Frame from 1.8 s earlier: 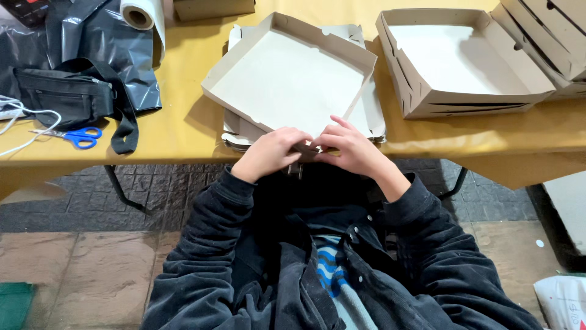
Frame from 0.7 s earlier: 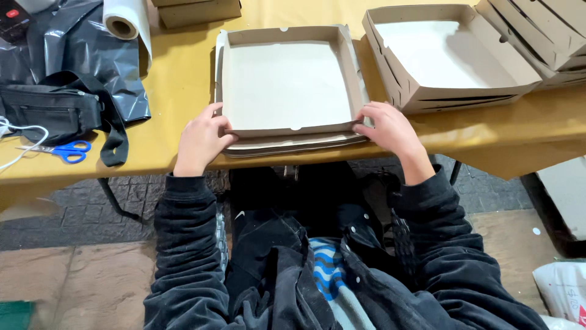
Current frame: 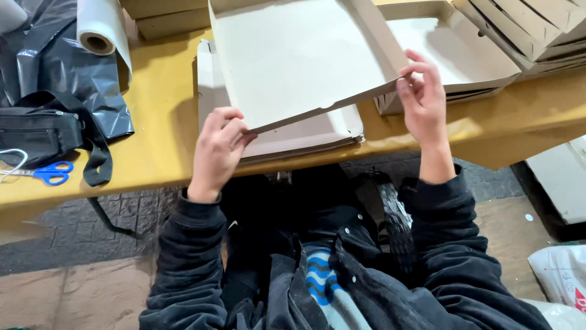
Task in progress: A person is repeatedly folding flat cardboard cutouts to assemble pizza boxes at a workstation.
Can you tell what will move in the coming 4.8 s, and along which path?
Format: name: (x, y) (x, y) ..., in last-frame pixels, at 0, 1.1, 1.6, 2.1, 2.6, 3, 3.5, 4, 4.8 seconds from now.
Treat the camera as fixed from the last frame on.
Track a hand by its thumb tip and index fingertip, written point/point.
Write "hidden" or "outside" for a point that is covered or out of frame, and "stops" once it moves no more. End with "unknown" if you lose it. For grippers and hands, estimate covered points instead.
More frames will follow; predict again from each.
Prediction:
cardboard pizza box tray: (302, 53) (456, 16) (441, 27) (444, 30) (438, 36) (437, 39) (440, 40) (437, 41) (431, 46)
left hand: (254, 134)/(246, 132) (407, 81)/(402, 81) (410, 81)/(404, 74) (409, 74)/(405, 72) (402, 77)/(410, 64) (402, 91)/(401, 81) (389, 99)/(394, 84) (390, 101)/(396, 85) (295, 144)/(298, 125)
right hand: (399, 80)/(401, 74) (478, 54)/(541, 40) (450, 68)/(506, 40) (437, 75)/(465, 43) (425, 78)/(429, 69) (414, 82)/(415, 78) (404, 82)/(405, 82) (404, 86)/(407, 83) (365, 108)/(363, 98)

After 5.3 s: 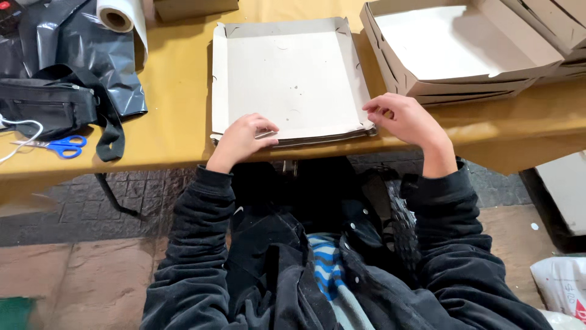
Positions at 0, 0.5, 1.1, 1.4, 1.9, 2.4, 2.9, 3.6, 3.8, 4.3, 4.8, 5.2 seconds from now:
left hand: (277, 143)/(277, 132) (274, 139)/(275, 133) (273, 118)/(267, 119) (269, 116)/(264, 118) (275, 119)/(272, 121) (278, 122)/(274, 125) (281, 134)/(278, 135) (239, 150)/(242, 153) (261, 159)/(264, 161) (306, 156)/(309, 154) (306, 150)/(311, 146) (267, 135)/(276, 122)
right hand: (371, 118)/(367, 112) (379, 120)/(374, 114) (377, 118)/(374, 112) (379, 120)/(369, 116) (374, 98)/(376, 95) (365, 111)/(367, 94) (363, 123)/(363, 118) (367, 114)/(368, 105) (363, 113)/(363, 97) (344, 127)/(342, 108) (312, 159)/(310, 151) (311, 157)/(306, 151)

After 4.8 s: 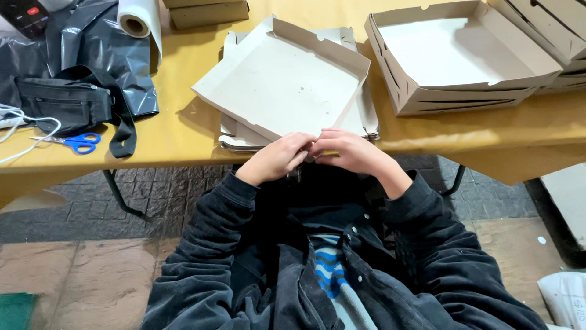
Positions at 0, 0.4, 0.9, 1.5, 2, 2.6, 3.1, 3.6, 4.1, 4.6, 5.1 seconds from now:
cardboard pizza box tray: (285, 88) (284, 87) (284, 86) (285, 87) (284, 87) (295, 90) (299, 90) (285, 95) (284, 89) stops
left hand: (309, 153)/(315, 149) (273, 138)/(281, 126) (254, 126)/(255, 126) (259, 125)/(259, 126) (258, 127)/(256, 127) (223, 132)/(227, 131) (259, 155)/(261, 155) (298, 167)/(302, 171) (300, 158)/(301, 150) (261, 137)/(261, 134) (272, 137)/(271, 136)
right hand: (316, 162)/(313, 154) (315, 159)/(310, 154) (316, 158)/(314, 153) (312, 154)/(307, 150) (315, 160)/(315, 145) (347, 142)/(346, 135) (359, 125)/(356, 117) (342, 125)/(340, 113) (309, 165)/(303, 154) (308, 163)/(301, 157) (309, 159)/(299, 148)

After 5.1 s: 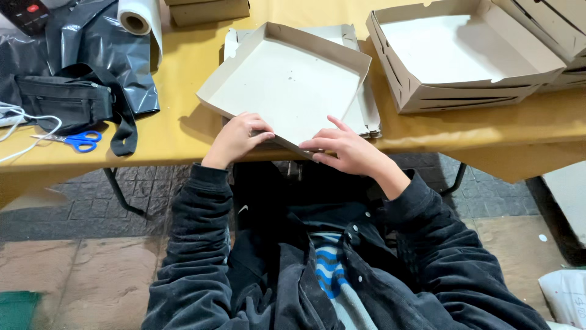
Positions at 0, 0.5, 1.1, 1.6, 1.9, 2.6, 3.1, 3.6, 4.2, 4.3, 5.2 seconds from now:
cardboard pizza box tray: (287, 87) (287, 87) (289, 88) (288, 92) (288, 95) (293, 85) (296, 83) (296, 81) (291, 81) (290, 79) (301, 66)
left hand: (274, 136)/(273, 135) (272, 138)/(271, 135) (233, 140)/(239, 136) (255, 172)/(264, 161) (275, 174)/(288, 172) (297, 153)/(296, 149) (297, 159)/(301, 154) (305, 164)/(302, 149) (290, 154)/(284, 147) (283, 150)/(277, 145) (275, 154)/(265, 141)
right hand: (311, 158)/(301, 147) (320, 153)/(313, 145) (358, 131)/(355, 129) (368, 118)/(363, 117) (358, 120)/(349, 112) (304, 167)/(302, 154) (303, 160)/(303, 150) (299, 157)/(305, 146) (318, 142)/(317, 125) (331, 133)/(329, 114) (392, 96)/(396, 82)

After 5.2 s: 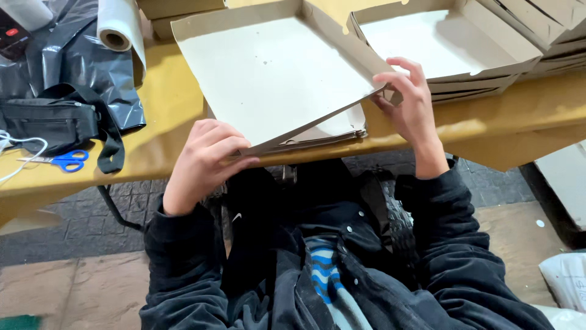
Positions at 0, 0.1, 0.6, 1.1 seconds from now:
cardboard pizza box tray: (279, 72) (292, 65) (395, 37) (430, 25)
left hand: (259, 160)/(247, 148) (273, 155)/(261, 146) (362, 116)/(353, 106) (386, 80)/(383, 69)
right hand: (373, 94)/(375, 81) (390, 87)/(392, 70) (471, 68)/(508, 36) (470, 79)/(488, 47)

